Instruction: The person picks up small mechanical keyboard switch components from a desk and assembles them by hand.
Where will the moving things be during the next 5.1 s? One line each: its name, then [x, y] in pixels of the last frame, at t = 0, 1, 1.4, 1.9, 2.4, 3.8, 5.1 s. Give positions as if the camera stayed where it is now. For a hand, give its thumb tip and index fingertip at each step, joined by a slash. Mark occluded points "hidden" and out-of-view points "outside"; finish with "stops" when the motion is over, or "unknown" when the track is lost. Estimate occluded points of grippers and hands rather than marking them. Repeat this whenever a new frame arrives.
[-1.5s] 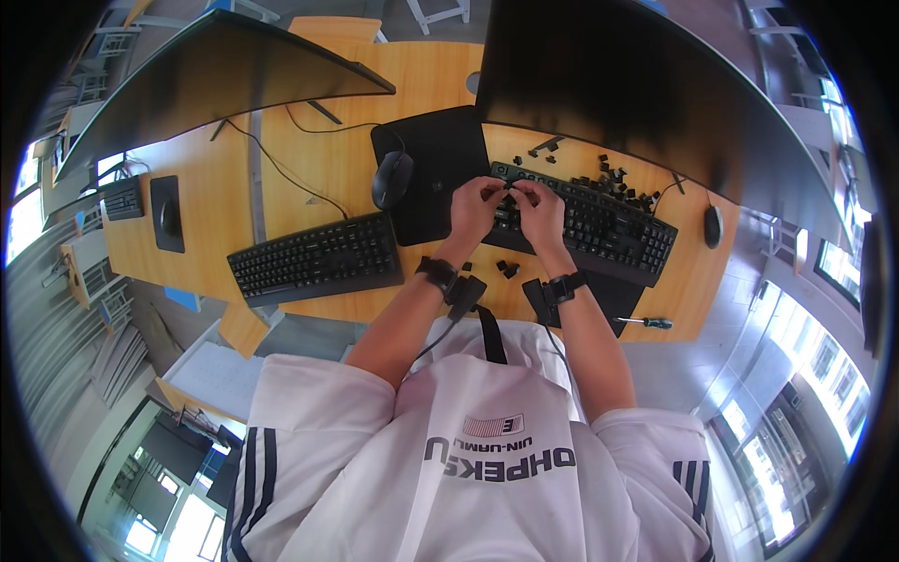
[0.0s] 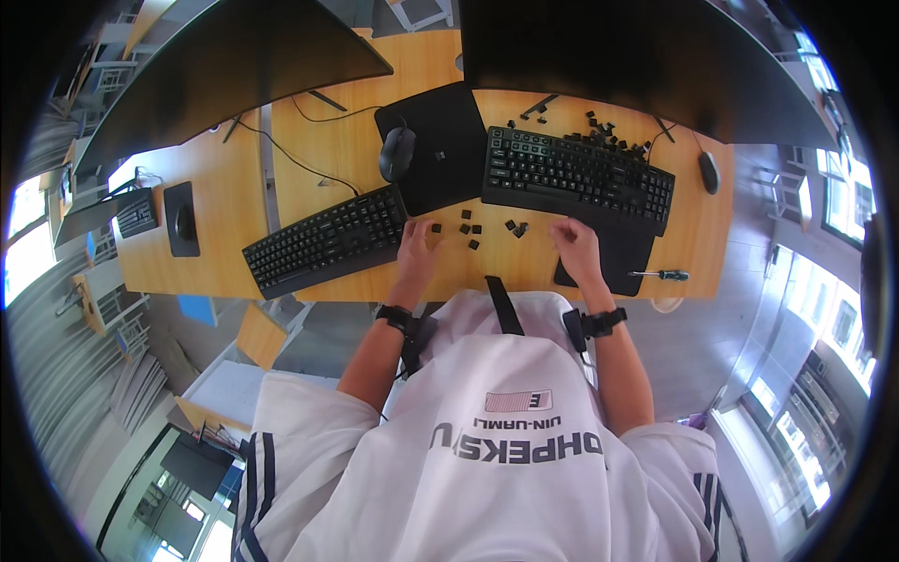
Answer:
small black keycap: [435, 228] [405, 291] [404, 295] stops
small black keycap: [476, 229] [484, 217] [519, 273] hidden hidden hidden hidden
small black keycap: [465, 228] [465, 228] [465, 228] [465, 228] [465, 228] [475, 250] hidden
left hand: [440, 235]/[434, 223] [397, 290]/[403, 288] [446, 296]/[451, 288] [428, 265]/[434, 288] [399, 284]/[408, 290] [414, 269]/[427, 291] [399, 277]/[419, 292]
right hand: [554, 231]/[554, 229] [481, 220]/[482, 210] [532, 271]/[511, 259] [474, 265]/[467, 253] [475, 250]/[475, 247] [479, 241]/[469, 237] [468, 211]/[469, 193]

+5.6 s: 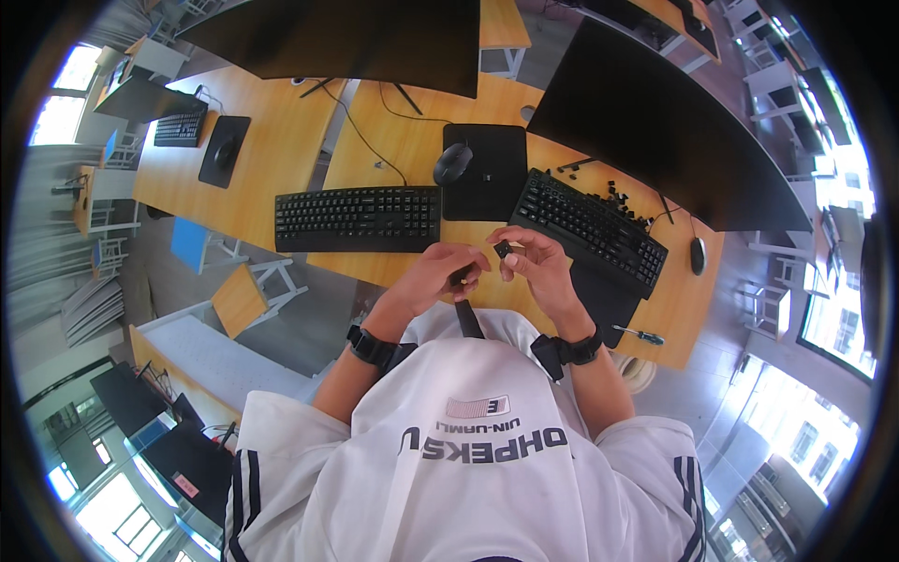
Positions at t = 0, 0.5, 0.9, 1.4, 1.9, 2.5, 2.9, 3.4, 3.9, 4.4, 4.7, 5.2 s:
small black keycap: [503, 249] [509, 264] [510, 253] [511, 251] [528, 250] [523, 269] [533, 240] [534, 194] [535, 185] hidden hidden hidden
left hand: [474, 248]/[472, 273] [506, 246]/[506, 265] [504, 237]/[509, 257] [504, 233]/[510, 254] [498, 248]/[501, 262] [506, 249]/[510, 274] [524, 240]/[528, 250] [533, 196]/[531, 196] [533, 192]/[526, 192] stops
right hand: [506, 255]/[500, 234] [511, 274]/[517, 255] [511, 265]/[517, 250] [510, 259]/[516, 242] [525, 254]/[519, 238] [522, 281]/[520, 258] [532, 251]/[529, 233] [541, 199]/[539, 194] [542, 192]/[540, 188] stops

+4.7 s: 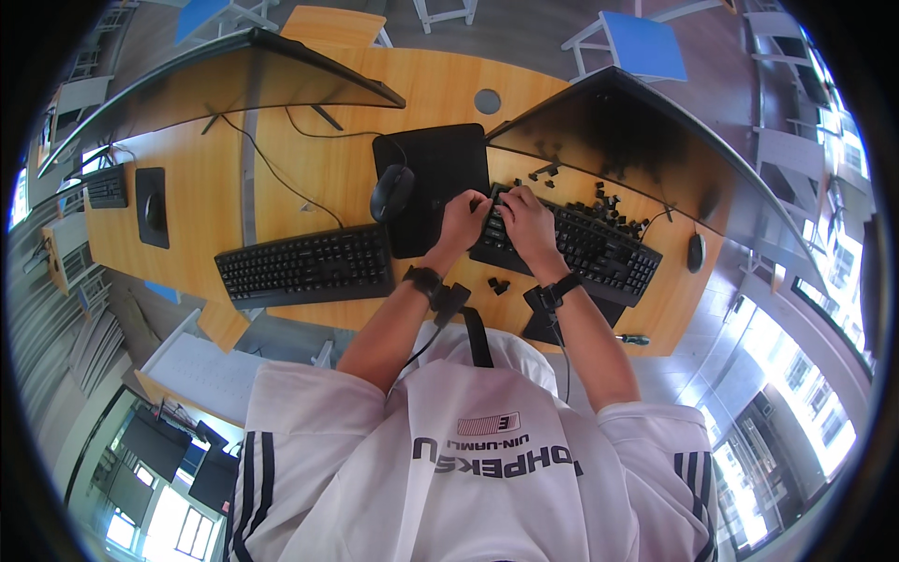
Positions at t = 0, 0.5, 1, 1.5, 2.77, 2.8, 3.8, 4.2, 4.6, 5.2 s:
handful of black keycaps: hidden hidden hidden hidden [482, 224] [477, 228] [475, 395] [499, 407] [489, 384] [490, 397]
left hand: [489, 199]/[485, 203] [497, 200]/[487, 204] [499, 200]/[487, 205] [496, 205]/[484, 208] [487, 205]/[491, 221] [480, 209]/[489, 224] [468, 384]/[510, 373] [486, 397]/[523, 386] [487, 368]/[532, 361] [493, 391]/[538, 370]
right hand: [501, 206]/[505, 198] [503, 205]/[505, 198] [504, 206]/[510, 199] [507, 209]/[509, 199] [509, 205]/[518, 196] [507, 214]/[515, 204] [491, 418]/[494, 408] [527, 420]/[518, 412] [522, 415]/[531, 406] [578, 420]/[558, 405]

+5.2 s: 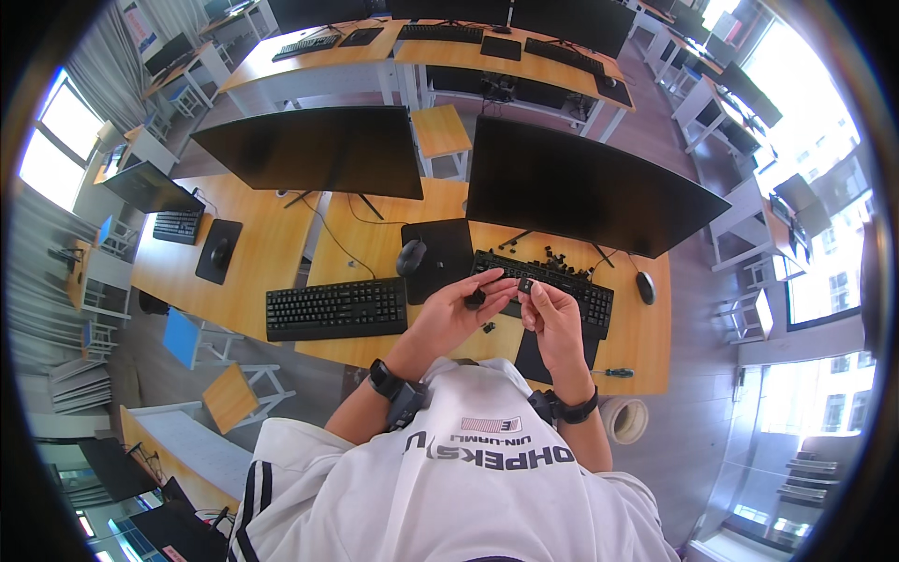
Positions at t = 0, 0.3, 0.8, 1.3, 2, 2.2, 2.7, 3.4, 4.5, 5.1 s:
handful of black keycaps: [475, 298] [472, 301] [471, 328] hidden hidden hidden hidden hidden [451, 312] hidden
small black keycap: [525, 285] [525, 290] [497, 306] [485, 309] [493, 273] [494, 273] hidden hidden hidden hidden
left hand: [474, 276]/[502, 271] [468, 279]/[495, 286] [482, 300]/[492, 313] [474, 300]/[475, 315] [474, 264]/[478, 270] [478, 269]/[475, 270] [489, 277]/[473, 272] [481, 270]/[473, 272] [456, 285]/[474, 290] [483, 298]/[488, 302]
right hand: [535, 285]/[519, 285] [535, 290]/[524, 285] [495, 315]/[499, 299] [489, 315]/[489, 303] [496, 272]/[497, 270] [495, 272]/[496, 271] [497, 275]/[496, 274] [498, 270]/[500, 271] [495, 294]/[485, 305] [492, 303]/[486, 311]

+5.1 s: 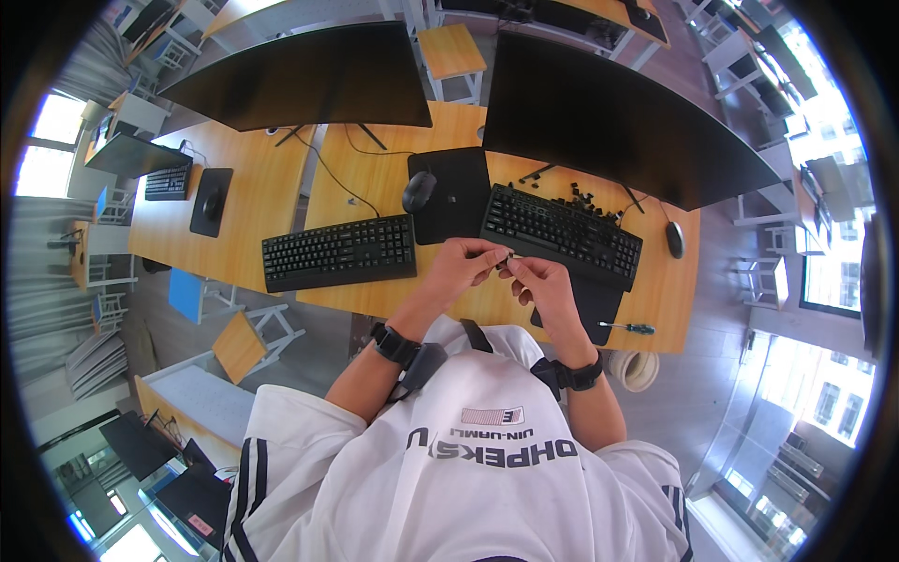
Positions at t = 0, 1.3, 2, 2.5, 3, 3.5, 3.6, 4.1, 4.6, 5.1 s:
handful of black keycaps: hidden hidden hidden [497, 241] [489, 259] [494, 254] [493, 253] hidden hidden hidden
small black keycap: hidden hidden hidden hidden [518, 256] [519, 256] [518, 254] [523, 246] [525, 219] hidden
left hand: [504, 251]/[508, 255] [515, 213]/[494, 204] [503, 212]/[493, 219] [490, 227]/[515, 219] [486, 240]/[515, 237] [495, 238]/[519, 237] [495, 236]/[517, 237] [524, 236]/[524, 241] [516, 216]/[507, 211] [518, 216]/[508, 202]
right hand: [514, 258]/[507, 266] [523, 212]/[523, 214] [528, 208]/[535, 210] [510, 247]/[511, 233] [518, 262]/[518, 251] [520, 263]/[522, 250] [521, 259]/[523, 245] [526, 249]/[529, 246] [533, 216]/[535, 217] [531, 213]/[531, 215]

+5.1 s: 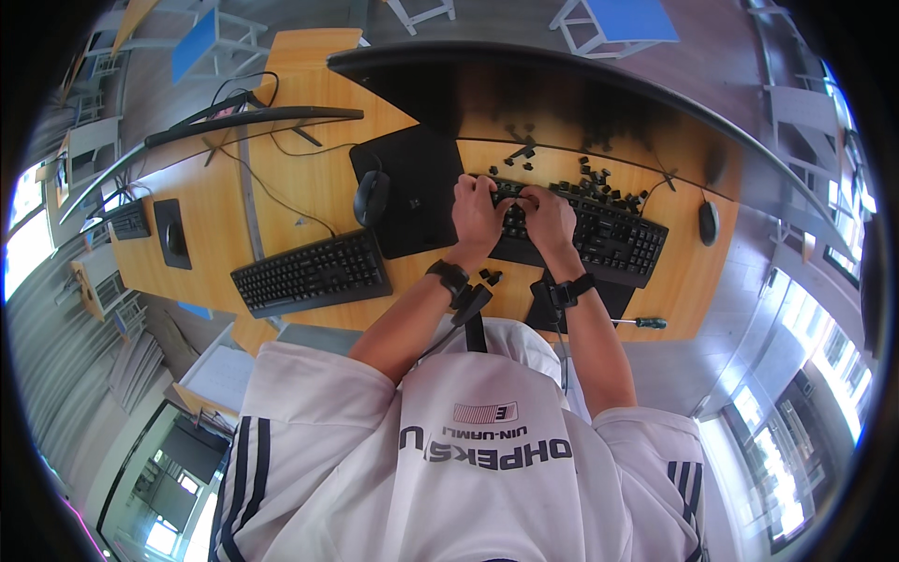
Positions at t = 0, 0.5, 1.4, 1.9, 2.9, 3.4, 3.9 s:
left hand: [506, 201]/[492, 188] [509, 201]/[494, 189] [506, 197]/[496, 187] [463, 250]/[497, 251] [394, 290]/[399, 298] [392, 279]/[402, 283] [411, 275]/[424, 278]
right hand: [525, 198]/[525, 197] [527, 201]/[528, 196] [526, 197]/[529, 196] [504, 301]/[507, 290] [425, 232]/[427, 218] [424, 241]/[426, 226] [444, 275]/[451, 256]

